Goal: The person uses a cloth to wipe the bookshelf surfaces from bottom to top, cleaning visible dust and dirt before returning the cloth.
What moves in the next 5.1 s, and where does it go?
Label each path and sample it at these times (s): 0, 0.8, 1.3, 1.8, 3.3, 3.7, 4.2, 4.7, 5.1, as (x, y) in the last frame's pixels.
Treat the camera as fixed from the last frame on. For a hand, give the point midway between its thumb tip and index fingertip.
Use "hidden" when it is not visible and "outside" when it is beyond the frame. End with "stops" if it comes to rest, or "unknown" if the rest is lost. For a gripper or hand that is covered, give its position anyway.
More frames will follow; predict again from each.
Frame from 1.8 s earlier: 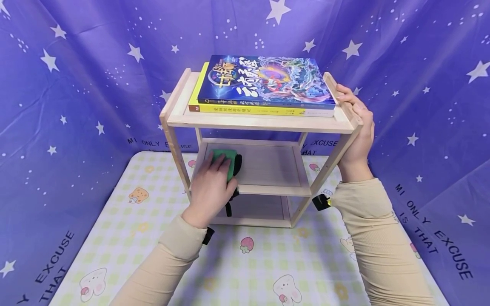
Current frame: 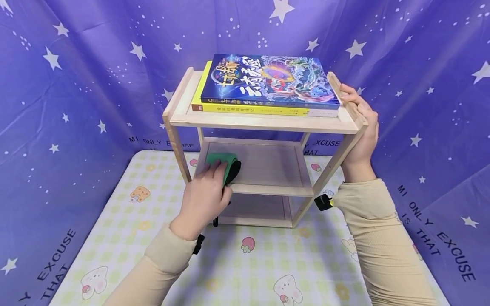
green and black cleaning cloth: (222, 168) (220, 172) (220, 176) (221, 178) (224, 180) (225, 181) (227, 181) (234, 181) (238, 182)
left hand: (231, 173) (230, 177) (236, 181) (231, 187) (234, 183) (236, 180) (237, 179) (243, 180) (248, 179)

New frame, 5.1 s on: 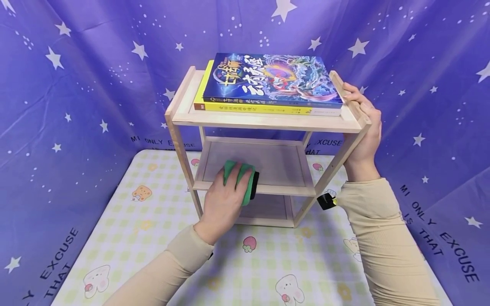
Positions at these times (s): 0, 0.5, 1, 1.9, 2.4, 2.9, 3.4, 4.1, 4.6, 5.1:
green and black cleaning cloth: (240, 182) (240, 182) (240, 182) (250, 182) (257, 184) (266, 184) (279, 184) (286, 184) (295, 185) (296, 185)
left hand: (250, 179) (249, 179) (249, 181) (258, 179) (266, 180) (277, 179) (291, 180) (299, 180) (309, 182) (311, 189)
right hand: (361, 98) (358, 93) stops

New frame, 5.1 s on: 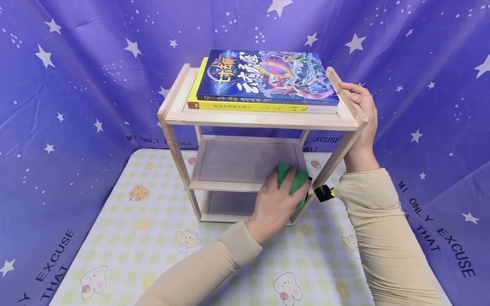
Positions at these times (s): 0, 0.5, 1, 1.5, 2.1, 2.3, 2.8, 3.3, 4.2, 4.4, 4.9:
green and black cleaning cloth: (293, 184) (291, 185) (291, 185) (286, 185) (275, 185) (272, 185) (267, 185) (262, 185) (253, 184) (252, 184) (245, 184)
left hand: (308, 188) (304, 190) (301, 193) (298, 194) (288, 192) (286, 192) (280, 192) (275, 192) (265, 191) (263, 191) (257, 190)

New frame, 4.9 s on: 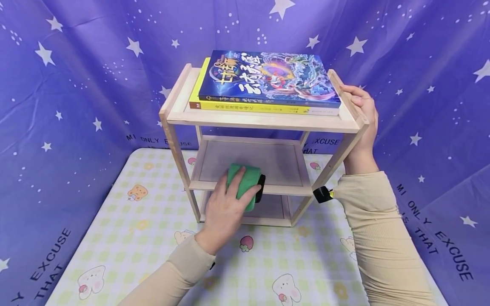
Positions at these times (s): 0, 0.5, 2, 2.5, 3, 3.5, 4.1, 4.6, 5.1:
green and black cleaning cloth: (245, 184) (240, 185) (233, 184) (227, 184) (218, 182) (211, 181) (213, 182) (218, 182) (224, 183)
left hand: (257, 191) (250, 189) (245, 190) (240, 189) (230, 186) (221, 184) (232, 188) (237, 191) (241, 194)

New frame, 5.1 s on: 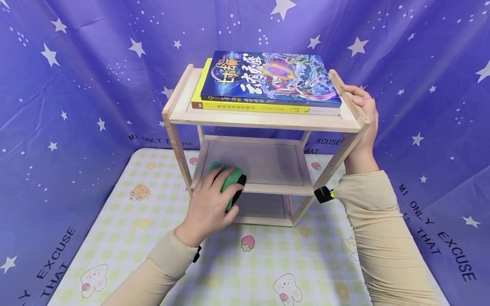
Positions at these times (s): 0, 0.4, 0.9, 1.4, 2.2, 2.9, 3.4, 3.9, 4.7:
green and black cleaning cloth: (226, 183) (231, 184) (234, 187) (219, 173) (187, 141) (191, 115) (193, 118) (192, 121) (195, 115)
left hand: (242, 193) (246, 194) (246, 197) (236, 188) (213, 160) (214, 125) (220, 125) (227, 139) (219, 124)

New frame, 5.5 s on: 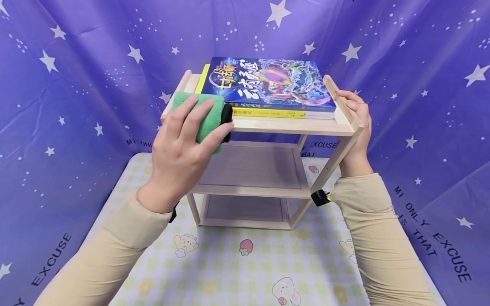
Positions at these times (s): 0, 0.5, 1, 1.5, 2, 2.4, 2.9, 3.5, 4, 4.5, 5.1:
green and black cleaning cloth: (201, 122) (216, 123) (221, 123) (230, 123) (241, 124) (250, 124) (260, 125) (274, 126) (287, 126) (301, 127) (318, 128)
left hand: (227, 126) (242, 128) (246, 129) (255, 130) (266, 132) (275, 132) (286, 133) (300, 136) (313, 136) (329, 139) (346, 143)

